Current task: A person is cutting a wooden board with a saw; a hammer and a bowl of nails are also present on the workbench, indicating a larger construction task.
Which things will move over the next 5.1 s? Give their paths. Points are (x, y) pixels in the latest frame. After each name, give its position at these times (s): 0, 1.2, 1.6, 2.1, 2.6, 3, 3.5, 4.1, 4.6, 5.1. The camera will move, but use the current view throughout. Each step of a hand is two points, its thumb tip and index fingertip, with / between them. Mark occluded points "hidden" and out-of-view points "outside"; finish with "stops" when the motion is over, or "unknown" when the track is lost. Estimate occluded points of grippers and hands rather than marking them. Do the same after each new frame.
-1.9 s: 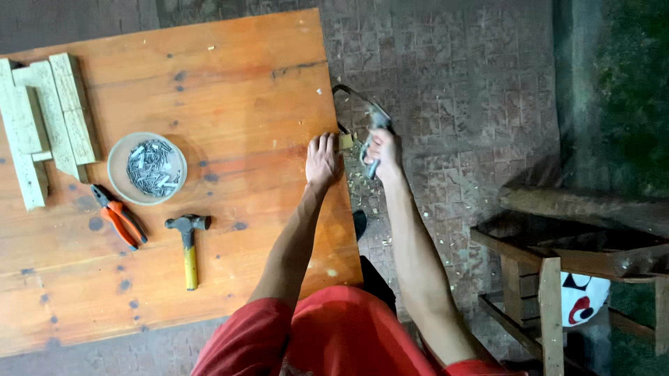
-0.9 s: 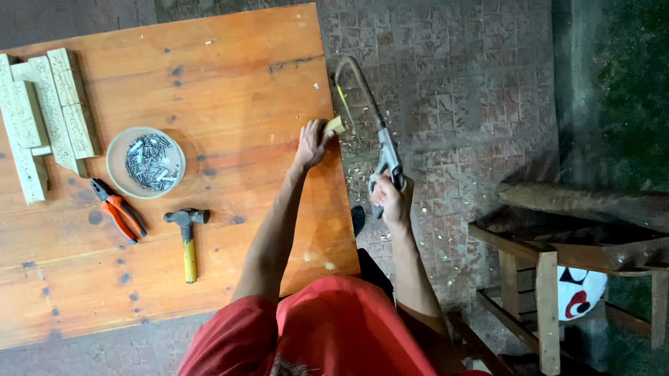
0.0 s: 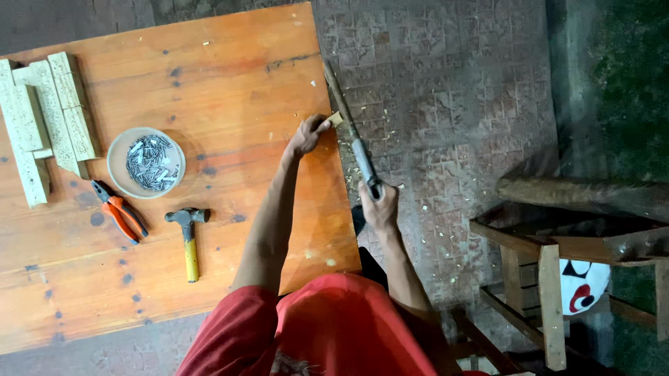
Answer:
hacksaw with grey handle: (353, 136) (377, 136) (372, 152) (359, 138) (359, 140) (365, 133) (384, 143) (379, 160) (373, 162) (370, 157)
small wooden block: (329, 122) (331, 130) (335, 136) (336, 138) (333, 135) (335, 137) (328, 131) (336, 146) (333, 145) (336, 127)
left hand: (332, 121)/(330, 122) (332, 141)/(328, 125) (336, 145)/(327, 128) (334, 147)/(329, 131) (334, 146)/(327, 127) (337, 148)/(328, 129) (329, 132)/(327, 127) (332, 136)/(322, 136) (329, 146)/(320, 136) (328, 132)/(325, 125)
right hand: (358, 185)/(364, 202) (373, 183)/(374, 205) (370, 191)/(374, 213) (354, 174)/(356, 194) (355, 181)/(358, 199) (362, 159)/(362, 166) (383, 180)/(391, 197) (381, 201)/(388, 216) (371, 207)/(378, 223) (370, 210)/(376, 230)

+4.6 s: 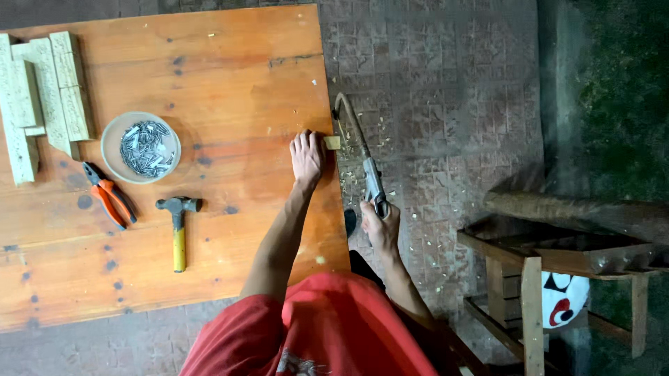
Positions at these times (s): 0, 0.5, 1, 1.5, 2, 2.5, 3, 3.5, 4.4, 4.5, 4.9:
hacksaw with grey handle: (366, 159) (364, 153) (359, 152) (350, 147) (342, 98) (351, 102) (344, 86) (345, 103) (343, 91) stops
small wooden block: (328, 143) (332, 126) (330, 125) (329, 123) (329, 124) (334, 130) (329, 117) stops
left hand: (323, 143)/(315, 133) (324, 130)/(321, 123) (322, 123)/(316, 121) (322, 123)/(316, 122) (323, 124)/(317, 123) (327, 127)/(321, 124) (324, 116)/(317, 110) (324, 116)/(319, 110) (322, 115)/(317, 104) stops
right hand: (362, 203)/(367, 218) (360, 204)/(365, 224) (356, 205)/(360, 225) (348, 199)/(353, 220) (338, 133)/(340, 148) (343, 133)/(344, 146) (337, 117)/(339, 129) (337, 146)/(340, 163) (338, 132)/(342, 147) (339, 126)/(342, 140) (338, 114)/(340, 135)

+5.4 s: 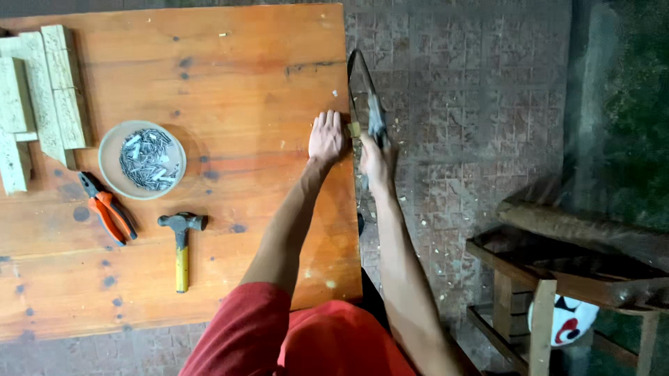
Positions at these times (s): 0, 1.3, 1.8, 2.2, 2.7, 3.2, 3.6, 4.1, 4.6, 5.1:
hacksaw with grey handle: (372, 104) (377, 106) (378, 137) (376, 104) (380, 101) (374, 97) (378, 112) (378, 122) (377, 107) (374, 95)
left hand: (345, 132)/(338, 122) (343, 134)/(340, 125) (342, 135)/(339, 125) (345, 134)/(342, 125) (349, 123)/(344, 119) (335, 109)/(334, 103) (343, 113)/(341, 108) (337, 109)/(340, 106) (342, 104)/(340, 104) (344, 106)/(340, 104)
right hand: (363, 134)/(364, 151) (368, 134)/(365, 154) (365, 181)/(368, 202) (363, 138)/(363, 152) (365, 133)/(364, 148) (362, 132)/(363, 153) (368, 154)/(372, 171) (361, 167)/(366, 184) (364, 147)/(367, 166) (362, 122)/(368, 138)

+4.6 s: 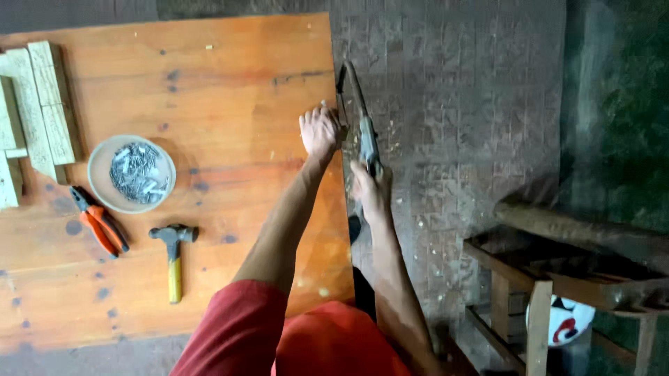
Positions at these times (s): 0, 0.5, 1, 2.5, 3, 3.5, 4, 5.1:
hacksaw with grey handle: (363, 123) (360, 111) (358, 104) (358, 110) (361, 113) (362, 122) (365, 133) (378, 105)
right hand: (351, 164)/(355, 183) (348, 138)/(356, 154) (346, 131)/(353, 151) (347, 129)/(350, 148) (347, 144)/(351, 165) (349, 162)/(367, 165) (352, 174)/(355, 200) (376, 113)/(384, 129)

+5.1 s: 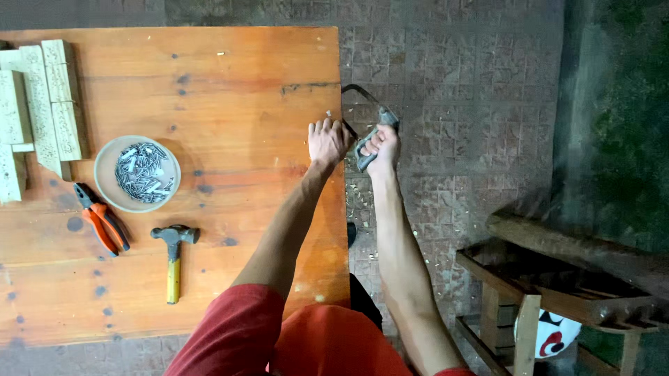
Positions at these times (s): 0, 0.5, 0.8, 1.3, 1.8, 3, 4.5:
hacksaw with grey handle: (378, 117) (393, 115) (390, 135) (378, 156) (378, 164) (365, 146) (365, 124)
left hand: (344, 126)/(338, 133) (341, 129)/(335, 134) (340, 127)/(335, 133) (339, 128)/(334, 133) (337, 128)/(333, 133) (341, 131)/(335, 133) (346, 149)/(340, 142)
right hand: (376, 124)/(384, 140) (403, 152)/(411, 169) (395, 178)/(404, 195) (374, 202)/(384, 220) (371, 212)/(377, 233) (353, 185)/(358, 204) (353, 159)/(356, 170)

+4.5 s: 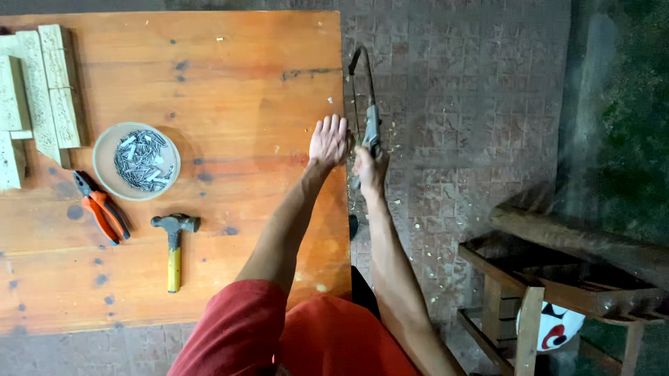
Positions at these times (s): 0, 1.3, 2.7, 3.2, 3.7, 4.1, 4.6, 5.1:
hacksaw with grey handle: (369, 111) (370, 111) (370, 130) (372, 117) (367, 114) (368, 103) (370, 112) (373, 128)
left hand: (349, 138)/(343, 130) (347, 132)/(343, 120) (346, 136)/(342, 128) (349, 138)/(341, 130) (344, 139)/(342, 125) (345, 133)/(343, 116) (348, 136)/(343, 126) (346, 138)/(341, 129)
right hand: (357, 146)/(359, 158) (357, 147)/(360, 163) (353, 172)/(354, 187) (361, 147)/(363, 159) (357, 138)/(362, 155) (357, 125)/(362, 142) (359, 143)/(363, 157) (358, 167)/(361, 182)

